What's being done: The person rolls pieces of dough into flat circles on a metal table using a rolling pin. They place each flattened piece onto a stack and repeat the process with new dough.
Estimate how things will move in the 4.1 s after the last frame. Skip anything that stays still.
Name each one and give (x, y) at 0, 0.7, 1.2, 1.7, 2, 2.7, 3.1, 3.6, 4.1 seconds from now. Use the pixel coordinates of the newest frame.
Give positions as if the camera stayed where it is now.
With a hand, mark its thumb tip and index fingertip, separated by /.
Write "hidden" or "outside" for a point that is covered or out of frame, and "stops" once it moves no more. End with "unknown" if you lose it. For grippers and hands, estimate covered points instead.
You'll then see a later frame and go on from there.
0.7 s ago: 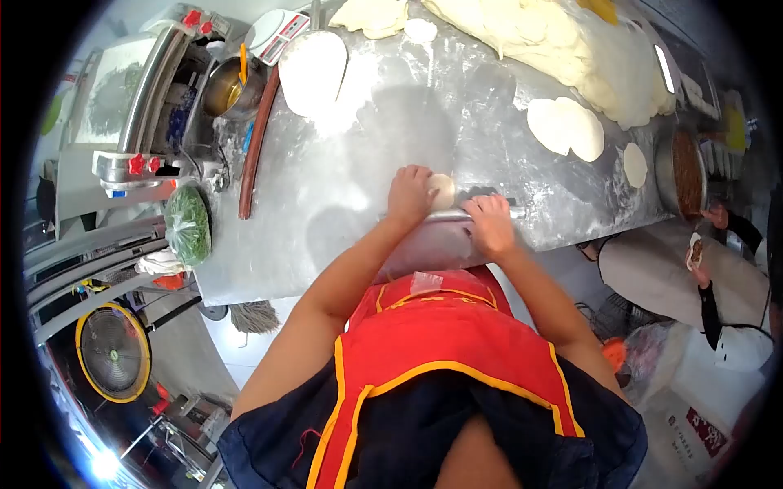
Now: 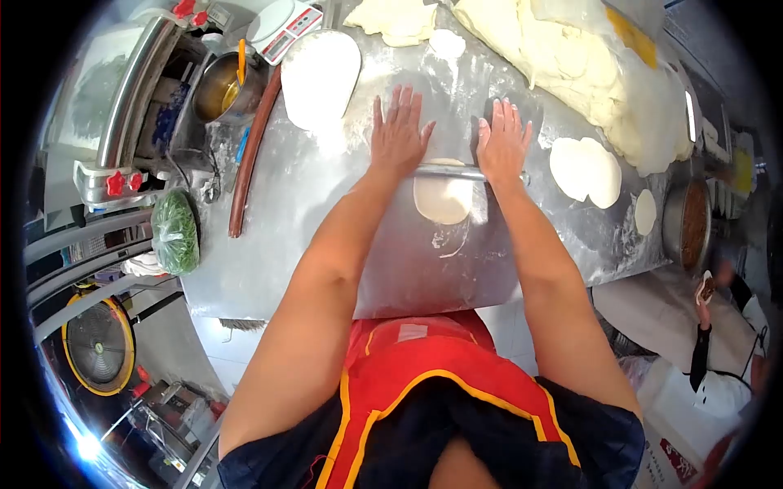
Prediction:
metal rolling pin: (465, 172) (473, 245) (488, 212) (484, 215) (479, 269) (476, 210) (468, 236) (484, 268) (487, 264)
round piece of dough: (443, 192) (441, 209) (454, 213) (448, 211) (430, 221) (444, 211) (437, 221) (514, 215) (575, 180)
left hand: (432, 128)/(416, 97) (435, 192)/(431, 174) (456, 207)/(448, 194) (452, 201)/(445, 198) (420, 207)/(417, 208) (442, 204)/(435, 204) (426, 222)/(419, 223) (526, 203)/(529, 188) (457, 56)/(461, 42)
right hand: (480, 130)/(496, 108) (484, 256)/(487, 237) (464, 171)/(479, 156) (456, 181)/(472, 161) (469, 260)/(481, 232) (447, 182)/(460, 159) (453, 214)/(463, 187) (465, 279)/(472, 252) (465, 277)/(471, 250)

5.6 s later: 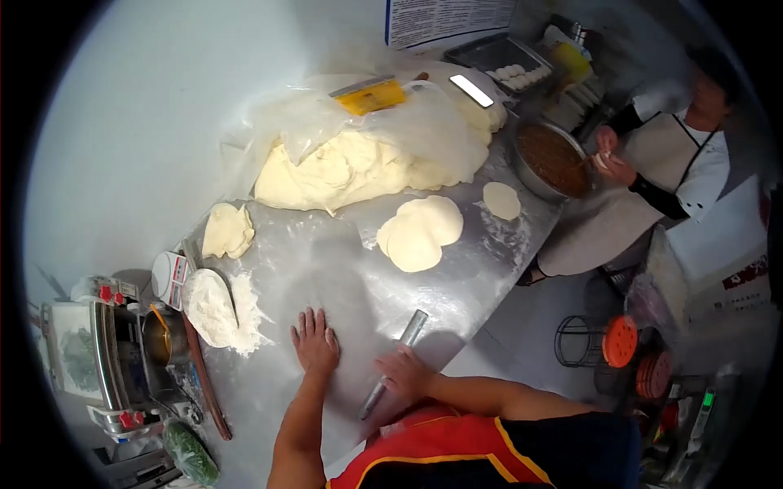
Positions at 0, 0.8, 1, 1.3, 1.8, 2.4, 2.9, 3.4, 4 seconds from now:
metal rolling pin: (394, 364) (392, 367) (391, 365) (389, 359) (361, 356) (348, 330) (368, 368) (384, 377) (385, 369)
round piece of dough: (317, 346) (320, 354) (320, 354) (341, 368) (330, 360) (330, 360) (330, 360) (332, 361) (294, 324)
left hand: (328, 330)/(319, 310) (334, 330)/(318, 311) (319, 336)/(306, 324) (341, 355)/(335, 348) (339, 371)/(316, 356) (320, 329)/(296, 314) (267, 349)/(245, 352) (340, 335)/(323, 321) (306, 316)/(289, 312)
right hand: (384, 382)/(375, 361) (383, 381)/(374, 363) (387, 380)/(373, 363) (403, 357)/(393, 348) (377, 347)/(374, 321) (354, 307)/(350, 282) (396, 359)/(385, 350) (407, 371)/(396, 362) (407, 355)/(394, 348)

